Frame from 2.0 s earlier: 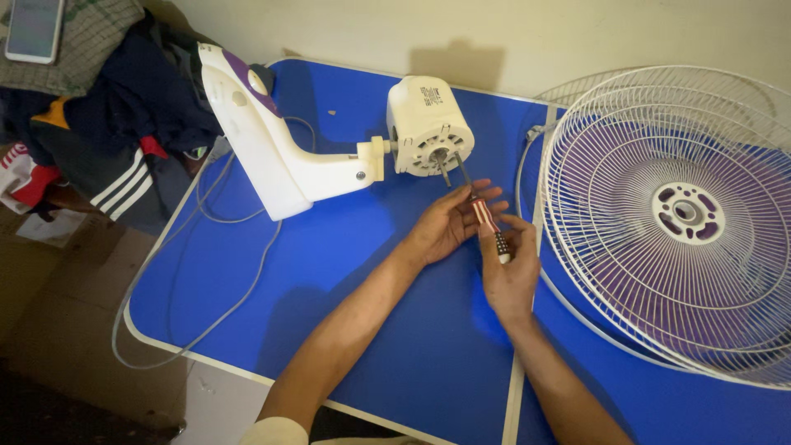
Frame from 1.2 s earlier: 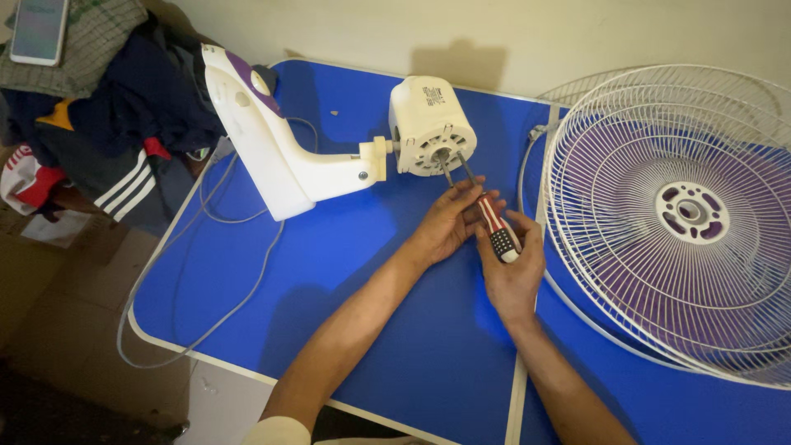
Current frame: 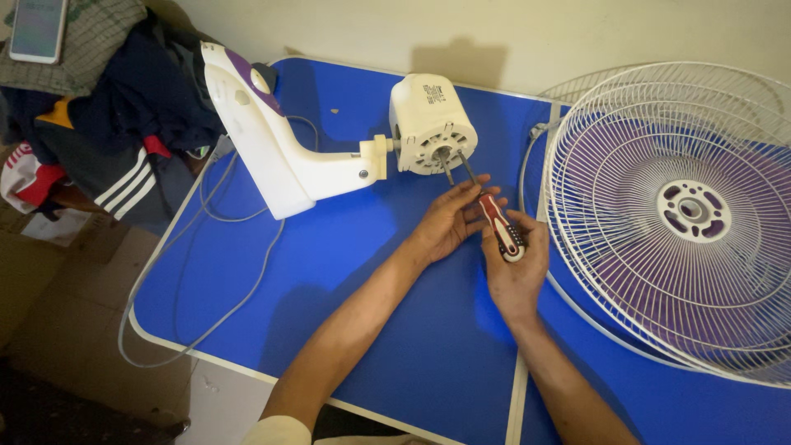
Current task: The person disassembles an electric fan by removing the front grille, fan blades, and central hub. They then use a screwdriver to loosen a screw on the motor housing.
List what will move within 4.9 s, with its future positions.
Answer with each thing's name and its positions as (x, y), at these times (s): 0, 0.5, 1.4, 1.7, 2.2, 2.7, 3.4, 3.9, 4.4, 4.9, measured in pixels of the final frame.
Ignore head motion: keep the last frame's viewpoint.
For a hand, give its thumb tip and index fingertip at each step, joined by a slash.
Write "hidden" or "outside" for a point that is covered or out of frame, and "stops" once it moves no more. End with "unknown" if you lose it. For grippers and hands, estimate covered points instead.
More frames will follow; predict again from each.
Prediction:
left hand: (474, 187)/(488, 179) (474, 187)/(488, 178) (470, 186)/(488, 180) (469, 185)/(487, 179) (468, 185)/(460, 158) (469, 188)/(457, 155) (472, 189)/(459, 155) (472, 189)/(458, 157) (472, 190)/(458, 158) (474, 192)/(495, 183)

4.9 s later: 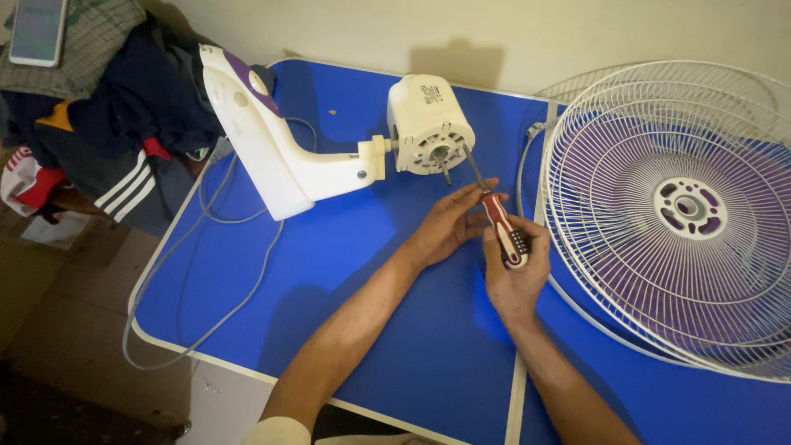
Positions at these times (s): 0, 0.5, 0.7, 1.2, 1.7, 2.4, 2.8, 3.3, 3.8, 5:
screwdriver with stars-and-stripes handle: (496, 211) (488, 206) (488, 205) (484, 203) (481, 204) stops
left hand: (473, 193)/(494, 184) (469, 197)/(487, 180) (467, 195)/(487, 178) (466, 193)/(484, 178) (465, 193)/(479, 184) (465, 193)/(479, 183) (465, 192)/(477, 184) (463, 192)/(476, 186) (462, 192)/(470, 189) (462, 194)/(469, 190)

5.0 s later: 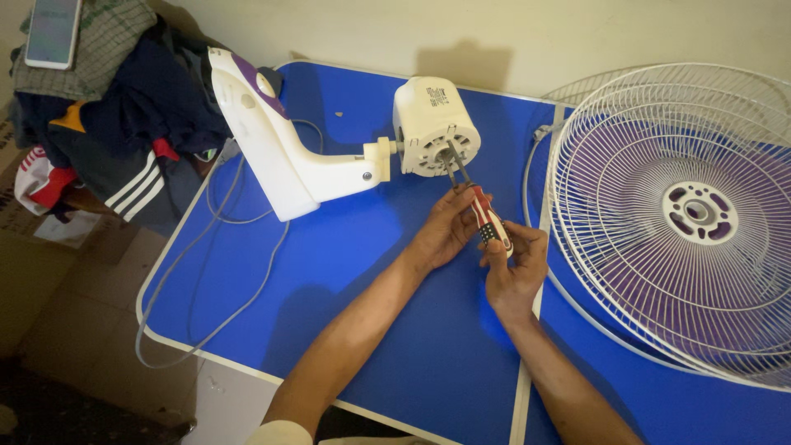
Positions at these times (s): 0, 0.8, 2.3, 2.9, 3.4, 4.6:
right hand: (493, 236)/(508, 228) (484, 239)/(507, 220) (481, 235)/(500, 209) (480, 236)/(494, 210) (472, 240)/(505, 205) (482, 236)/(505, 211)

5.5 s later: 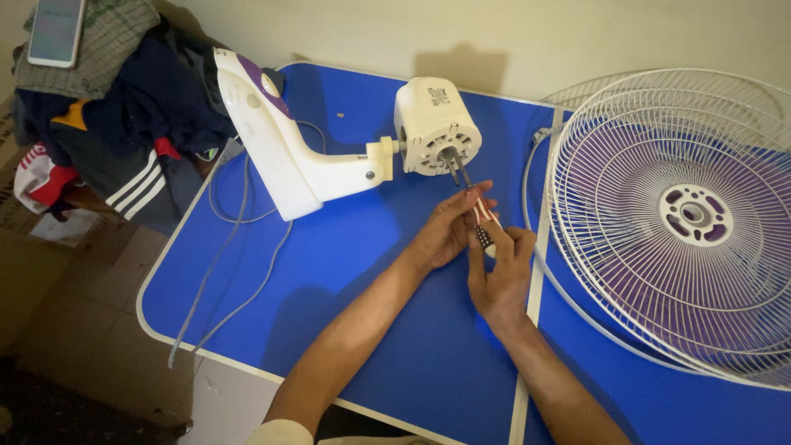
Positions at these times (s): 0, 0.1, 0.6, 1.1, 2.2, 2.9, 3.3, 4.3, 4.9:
right hand: (475, 240)/(489, 222) (475, 240)/(492, 221) (475, 240)/(494, 220) (476, 238)/(492, 218) (474, 237)/(503, 217) (481, 241)/(498, 215) (483, 237)/(509, 215) stops

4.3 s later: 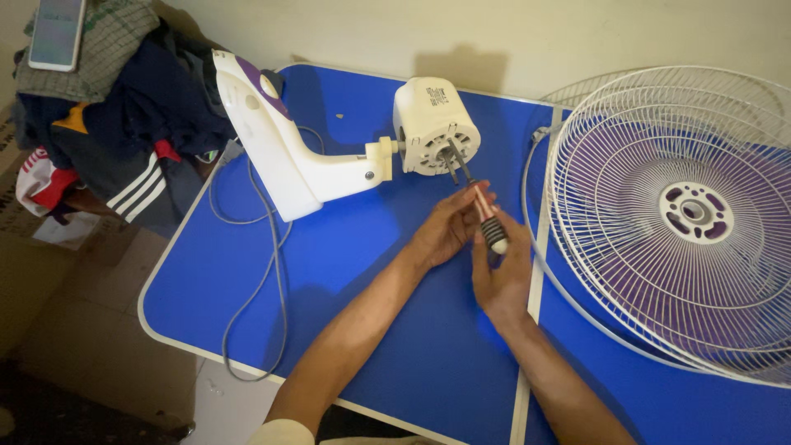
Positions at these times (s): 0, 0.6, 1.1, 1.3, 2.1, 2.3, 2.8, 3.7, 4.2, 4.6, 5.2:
right hand: (481, 236)/(500, 212) (479, 236)/(505, 215) (481, 238)/(512, 212) (485, 234)/(504, 213) (477, 239)/(504, 213) (487, 234)/(511, 214) (483, 240)/(516, 206) (488, 235)/(511, 215) (491, 235)/(515, 211) stops

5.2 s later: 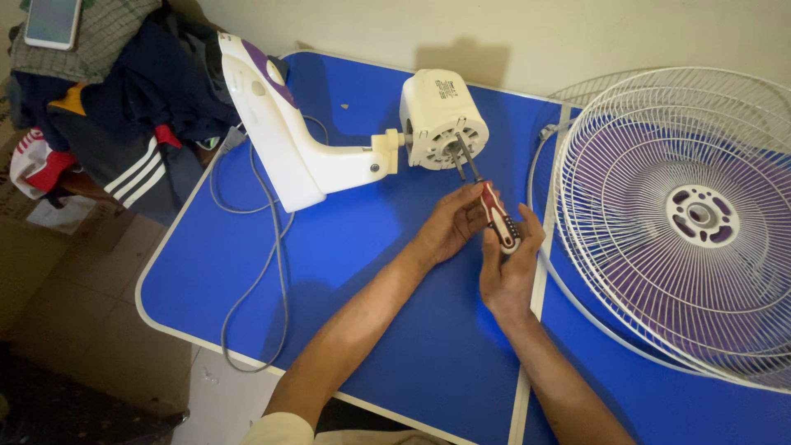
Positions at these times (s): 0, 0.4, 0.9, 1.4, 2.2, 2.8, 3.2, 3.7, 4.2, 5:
screwdriver with stars-and-stripes handle: (491, 199) (491, 200) (489, 199) (485, 202) (489, 203) (494, 203) (492, 205) (487, 208) (462, 214) (461, 215)
left hand: (475, 186)/(488, 187) (478, 186)/(489, 188) (475, 185)/(494, 183) (469, 183)/(490, 186) (477, 191)/(492, 182) (476, 192)/(488, 183) (476, 191)/(487, 185) (473, 192)/(487, 188) (448, 200)/(457, 197) (448, 200)/(455, 200)
right hand: (488, 234)/(523, 208) (486, 234)/(522, 209) (489, 235)/(516, 211) (485, 233)/(514, 208) (487, 231)/(539, 198) (491, 228)/(511, 208) (489, 229)/(510, 211) (480, 233)/(501, 211) (458, 245)/(475, 210) (455, 245)/(473, 210)

